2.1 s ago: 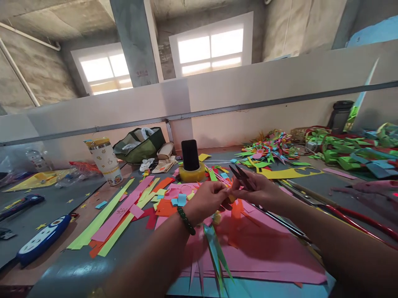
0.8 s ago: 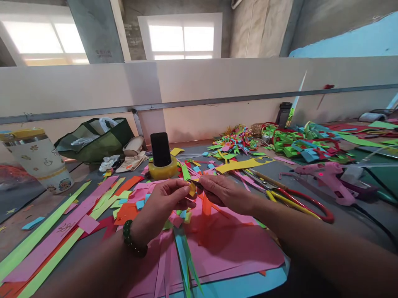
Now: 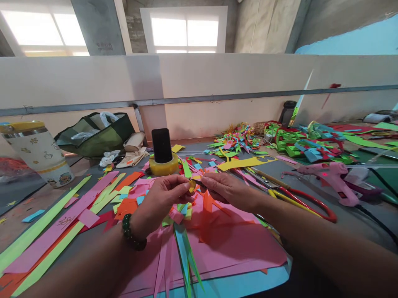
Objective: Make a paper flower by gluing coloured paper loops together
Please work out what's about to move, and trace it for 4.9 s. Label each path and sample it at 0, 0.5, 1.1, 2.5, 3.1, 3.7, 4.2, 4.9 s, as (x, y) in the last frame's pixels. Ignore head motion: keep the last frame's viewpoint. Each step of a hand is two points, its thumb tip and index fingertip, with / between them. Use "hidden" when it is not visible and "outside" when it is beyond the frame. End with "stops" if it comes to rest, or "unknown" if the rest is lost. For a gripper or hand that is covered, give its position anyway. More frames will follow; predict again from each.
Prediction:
small black thread snips: (202, 185) (211, 170) (206, 167) (195, 187) (195, 182) (206, 174) (209, 170) (200, 182)
small yellow paper disc: (192, 186) (192, 183) (191, 182) (191, 186) (191, 185) (196, 187) (189, 180) (187, 178)
right hand: (200, 176)/(207, 192) (196, 186)/(200, 175) (206, 165)/(202, 177) (195, 182)/(199, 197) (196, 179)/(203, 195) (195, 184)/(204, 190) (200, 175)/(202, 185) (201, 173)/(203, 195)

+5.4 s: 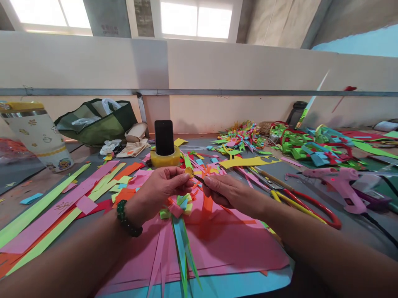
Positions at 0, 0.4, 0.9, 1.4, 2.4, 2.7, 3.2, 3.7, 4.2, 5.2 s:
small black thread snips: (201, 180) (201, 180) (201, 180) (200, 179) (201, 179) (200, 179) (201, 179) (208, 169) (212, 169) (203, 185)
small yellow paper disc: (189, 172) (189, 172) (190, 172) (190, 172) (189, 172) (188, 171) (189, 171) (189, 172) (200, 185) (193, 178)
left hand: (196, 173)/(192, 181) (197, 172)/(192, 181) (197, 173)/(191, 181) (198, 171)/(191, 180) (198, 171)/(192, 181) (197, 170)/(190, 180) (197, 171)/(191, 180) (198, 173)/(190, 181) (203, 184)/(198, 191) (197, 178)/(188, 180)
right hand: (203, 174)/(208, 197) (202, 175)/(208, 197) (201, 176)/(210, 197) (201, 176)/(210, 196) (200, 177)/(211, 194) (200, 177)/(212, 194) (200, 176)/(214, 194) (206, 172)/(213, 188) (198, 177)/(205, 186) (203, 182)/(216, 196)

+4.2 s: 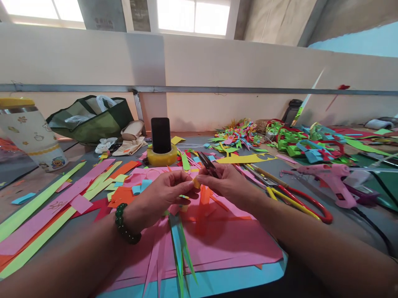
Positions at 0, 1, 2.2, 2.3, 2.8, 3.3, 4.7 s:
small black thread snips: (208, 166) (200, 182) (208, 170) (213, 165) (210, 163) (213, 164) (197, 176)
small yellow paper disc: (197, 182) (190, 175) (189, 171) (191, 172) (194, 174) (196, 178) (188, 171)
left hand: (200, 181)/(195, 188) (194, 175)/(185, 177) (191, 171)/(184, 177) (192, 172)/(186, 177) (198, 177)/(189, 180) (201, 181)/(195, 186) (189, 173)/(185, 174)
right hand: (195, 175)/(202, 183) (200, 179)/(213, 192) (202, 177)/(212, 186) (199, 178)/(204, 182) (198, 181)/(200, 181) (197, 177)/(202, 184) (198, 171)/(204, 193)

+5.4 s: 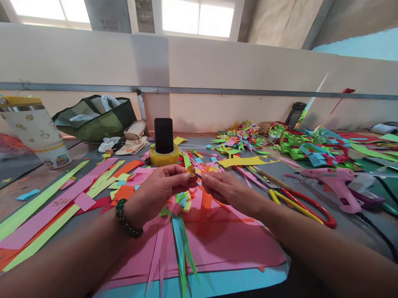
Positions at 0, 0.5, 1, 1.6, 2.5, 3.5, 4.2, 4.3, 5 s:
small black thread snips: (200, 177) (212, 171) (203, 178) (201, 179) (201, 181) (214, 168) (200, 178) stops
small yellow paper disc: (191, 171) (197, 188) (191, 175) (191, 175) (191, 175) (196, 178) (191, 173) stops
left hand: (194, 174)/(188, 175) (203, 189)/(197, 191) (197, 177)/(188, 178) (197, 176)/(189, 180) (195, 176)/(189, 180) (201, 181)/(194, 183) (194, 177)/(188, 177) stops
right hand: (200, 174)/(210, 192) (199, 183)/(204, 187) (203, 170)/(205, 189) (201, 176)/(211, 192) (201, 178)/(215, 193) (200, 176)/(205, 183) (201, 174)/(205, 195) (201, 174)/(206, 195) (200, 175)/(210, 193)

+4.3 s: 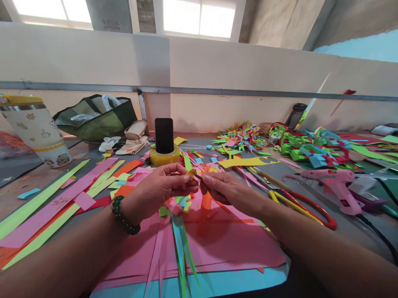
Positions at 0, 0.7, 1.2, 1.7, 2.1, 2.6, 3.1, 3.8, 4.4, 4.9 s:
small black thread snips: (200, 178) (199, 178) (202, 177) (204, 184) (204, 185) (204, 186) (215, 173) (212, 167) (215, 167) (213, 163)
small yellow paper disc: (192, 173) (191, 174) (190, 174) (193, 180) (193, 182) (193, 183) (193, 180) (197, 184) (195, 179) (197, 180)
left hand: (194, 178)/(188, 177) (196, 178)/(187, 177) (195, 176)/(187, 176) (196, 183)/(188, 180) (197, 185)/(189, 183) (197, 187)/(189, 183) (197, 184)/(188, 182) (201, 187)/(192, 186) stops
right hand: (201, 174)/(206, 195) (200, 175)/(210, 193) (203, 173)/(207, 193) (205, 181)/(215, 202) (205, 182)/(217, 203) (205, 185)/(218, 203) (206, 194)/(215, 196) (201, 185)/(204, 188) (198, 185)/(198, 182) (200, 183)/(205, 181)

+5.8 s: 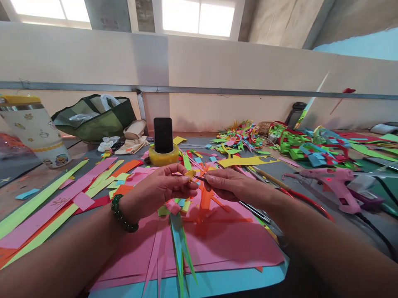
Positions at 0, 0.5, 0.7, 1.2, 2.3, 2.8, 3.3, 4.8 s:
small black thread snips: (203, 179) (202, 181) (202, 181) (201, 181) (200, 184) (200, 184) (202, 179) (212, 163)
left hand: (195, 179)/(187, 175) (195, 182)/(188, 178) (194, 182)/(189, 180) (195, 182)/(190, 181) (196, 183)/(191, 188) (196, 184)/(192, 189) (198, 178)/(190, 180) (200, 182)/(192, 185)
right hand: (204, 175)/(211, 190) (202, 178)/(212, 193) (202, 178)/(215, 193) (202, 180)/(215, 193) (200, 181)/(213, 194) (200, 181)/(215, 194) (203, 174)/(213, 192) (198, 184)/(202, 182)

